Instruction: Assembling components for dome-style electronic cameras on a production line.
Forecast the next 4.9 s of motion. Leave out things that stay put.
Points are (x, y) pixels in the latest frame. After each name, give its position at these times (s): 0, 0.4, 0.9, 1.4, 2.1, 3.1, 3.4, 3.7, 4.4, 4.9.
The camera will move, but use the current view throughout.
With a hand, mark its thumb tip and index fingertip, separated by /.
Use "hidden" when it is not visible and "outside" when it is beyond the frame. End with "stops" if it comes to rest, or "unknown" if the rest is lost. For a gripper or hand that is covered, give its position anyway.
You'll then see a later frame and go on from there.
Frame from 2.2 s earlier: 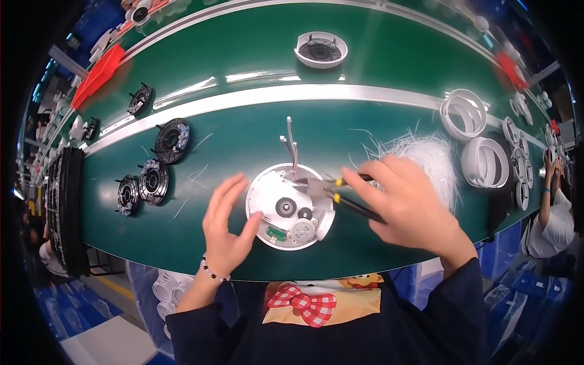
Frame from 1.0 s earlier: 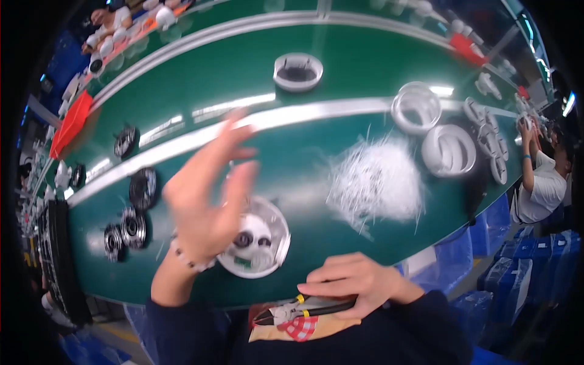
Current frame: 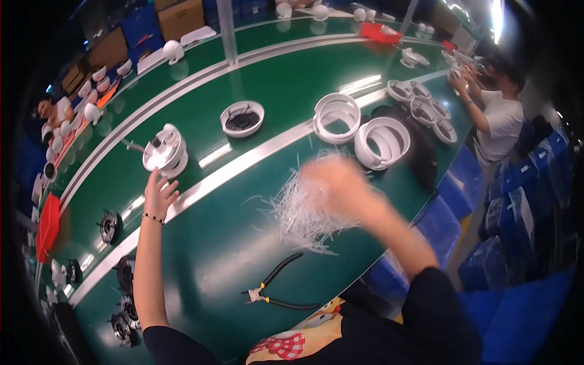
black disc with circuit board: (109, 226) (109, 226) (121, 220) (131, 252) (148, 282) (162, 287) (165, 285) (168, 290) (145, 191) (155, 173)
white plastic ring cover: (337, 116) (344, 120) (254, 201) (198, 260) (151, 269) (165, 282) (167, 282) (169, 288) (148, 191) (155, 173)
left hand: (157, 171)/(159, 173) (110, 234)/(111, 230) (118, 215)/(107, 209) (141, 250)/(132, 244) (150, 287)/(152, 259) (142, 269)/(157, 255) (137, 271)/(158, 254) (137, 271)/(163, 255) (122, 196)/(138, 184) (106, 188)/(108, 194)
right hand: (310, 198)/(304, 179) (349, 91)/(349, 91) (281, 176)/(263, 159) (216, 279)/(186, 223) (165, 296)/(149, 223) (188, 311)/(141, 256) (188, 308)/(146, 252) (194, 312)/(138, 257) (242, 343)/(202, 305) (301, 310)/(293, 283)

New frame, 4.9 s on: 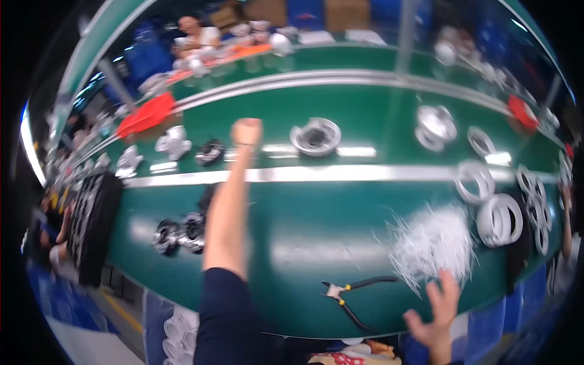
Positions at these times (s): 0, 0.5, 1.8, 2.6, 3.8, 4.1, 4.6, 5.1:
black disc with circuit board: (210, 151) (202, 154) (251, 212) (264, 221) (253, 249) (317, 183) (328, 129) (304, 137)
white plastic ring cover: (474, 182) (474, 182) (306, 229) (274, 220) (250, 248) (315, 178) (328, 130) (305, 138)
black disc with circuit board: (209, 198) (209, 198) (209, 198) (209, 198) (209, 198) (209, 198) (209, 198) (194, 208)
white plastic ring cover: (474, 185) (474, 185) (474, 185) (474, 185) (474, 185) (474, 185) (459, 177) (443, 164)
left hand: (252, 120)/(249, 127) (197, 147)/(189, 133) (246, 213)/(242, 205) (275, 234)/(266, 205) (239, 209)/(276, 202) (263, 161)/(287, 153) (303, 119)/(311, 123) (191, 191)/(188, 175)
right hand: (410, 316)/(429, 286) (475, 191)/(479, 173) (337, 218)/(332, 200) (275, 241)/(317, 176) (267, 261)/(291, 195) (298, 238)/(341, 180) (463, 198)/(464, 192) (434, 194)/(436, 191)

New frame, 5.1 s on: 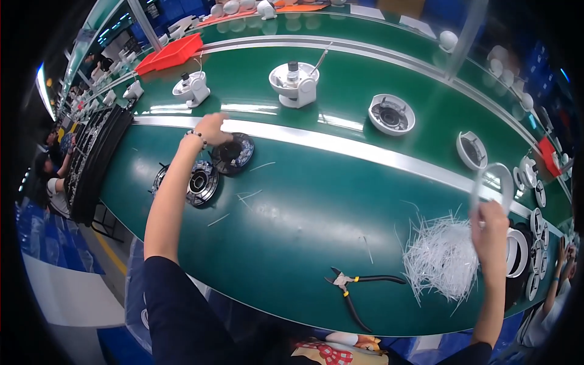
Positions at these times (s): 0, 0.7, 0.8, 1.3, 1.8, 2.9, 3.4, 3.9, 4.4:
black and yellow cutting pliers: (352, 286) (352, 286) (352, 286) (352, 286) (352, 286) (352, 286) (352, 286) (312, 256) (406, 85)
black disc with circuit board: (232, 153) (265, 172) (271, 180) (269, 193) (256, 189) (222, 197) (240, 111) (305, 91) (305, 91)
white plastic ring cover: (492, 193) (332, 204) (337, 187) (274, 186) (265, 181) (220, 195) (243, 110) (306, 91) (306, 91)
left hand: (232, 135)/(232, 117) (263, 159)/(261, 147) (267, 165)/(266, 154) (247, 174)/(280, 163) (237, 165)/(276, 160) (210, 159)/(252, 164) (231, 100)/(241, 99) (275, 80)/(270, 61) (360, 80)/(366, 82)
right hand: (474, 216)/(477, 215) (330, 230)/(351, 163) (316, 213)/(361, 155) (257, 211)/(320, 149) (245, 205)/(310, 151) (230, 229)/(250, 153) (252, 289)/(274, 229) (326, 275)/(333, 248) (421, 101)/(419, 77)

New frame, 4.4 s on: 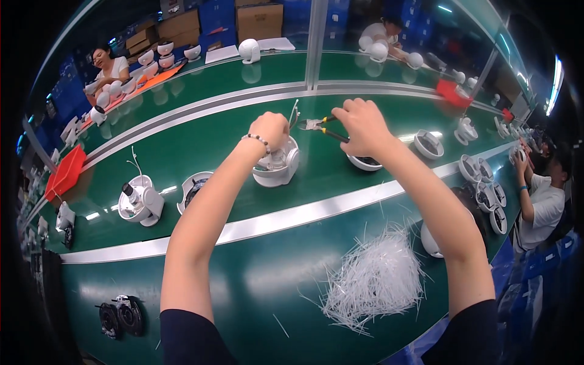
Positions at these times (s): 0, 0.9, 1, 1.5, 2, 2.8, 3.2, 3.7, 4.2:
black and yellow cutting pliers: (325, 125) (330, 135) (332, 135) (383, 99) (238, 137) (218, 137) (248, 192) (216, 336) (190, 337)
black disc with circuit board: (130, 316) (130, 316) (130, 316) (130, 316) (130, 316) (130, 316) (130, 316) (111, 309) (111, 282)
left hand: (279, 137)/(284, 136) (306, 118)/(300, 120) (309, 118)/(304, 120) (325, 118)/(322, 119) (156, 155)/(157, 151) (168, 152)/(167, 158) (226, 283)/(225, 256) (115, 312)/(97, 297) (100, 280)/(89, 265)
right hand: (348, 138)/(339, 114) (347, 150)/(345, 130) (348, 149)/(346, 130) (375, 115)/(377, 105) (257, 154)/(244, 125) (234, 144)/(225, 131) (230, 249)/(203, 180) (227, 354)/(203, 335) (339, 310)/(340, 297)

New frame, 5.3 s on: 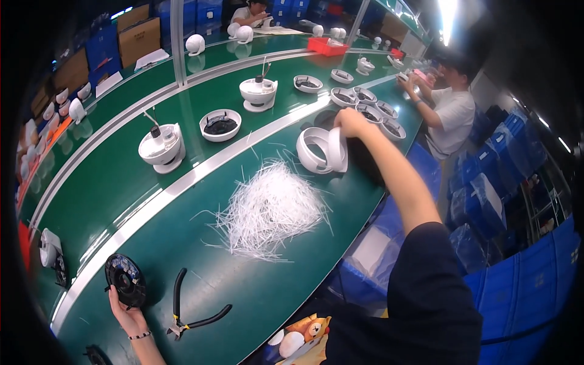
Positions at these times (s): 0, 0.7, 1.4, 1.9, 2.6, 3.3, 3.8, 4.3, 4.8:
black disc with circuit board: (126, 280) (138, 285) (126, 285) (112, 296) (107, 312) (103, 322) (81, 234) (102, 197) (81, 222)
white plastic ring cover: (336, 149) (181, 225) (144, 222) (111, 286) (106, 309) (101, 320) (81, 233) (102, 197) (78, 225)
left hand: (110, 288)/(114, 279) (122, 289)/(121, 281) (112, 291)/(112, 283) (91, 301)/(110, 274) (94, 310)/(101, 288) (86, 314)/(95, 294) (69, 234)/(78, 216) (94, 199)/(97, 201) (82, 237)/(68, 227)
right hand: (343, 131)/(339, 128) (198, 216)/(186, 194) (144, 255)/(142, 193) (124, 316)/(111, 244) (127, 336)/(95, 267) (126, 340)/(93, 282) (174, 361)/(131, 319) (188, 348)/(140, 326) (173, 345)/(142, 354)

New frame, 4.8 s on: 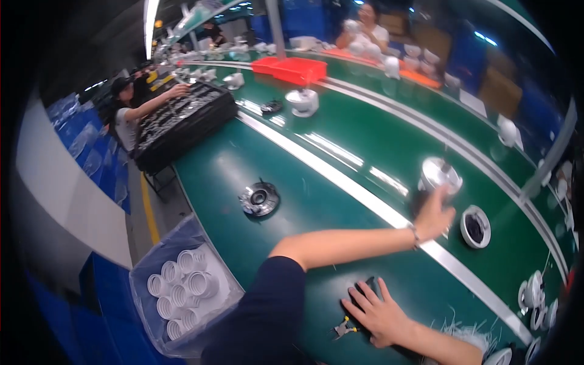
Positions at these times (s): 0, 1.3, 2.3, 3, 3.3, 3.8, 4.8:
black and yellow cutting pliers: (351, 322) (487, 174) (474, 178) (461, 286) (444, 305) (346, 301) (318, 232)
black disc with circuit board: (422, 204) (422, 204) (422, 204) (422, 204) (462, 233) (264, 194) (244, 187)
left hand: (447, 210)/(444, 184) (443, 165)/(445, 166) (453, 169)/(451, 169) (450, 248)/(465, 227) (447, 236)/(450, 230) (266, 207)/(265, 196) (204, 277)/(200, 266)
right hand: (377, 335)/(351, 301) (501, 179)/(497, 168) (488, 185)/(486, 177) (471, 288)/(479, 270) (444, 310)/(453, 287) (349, 309)/(358, 286) (232, 299)/(224, 277)

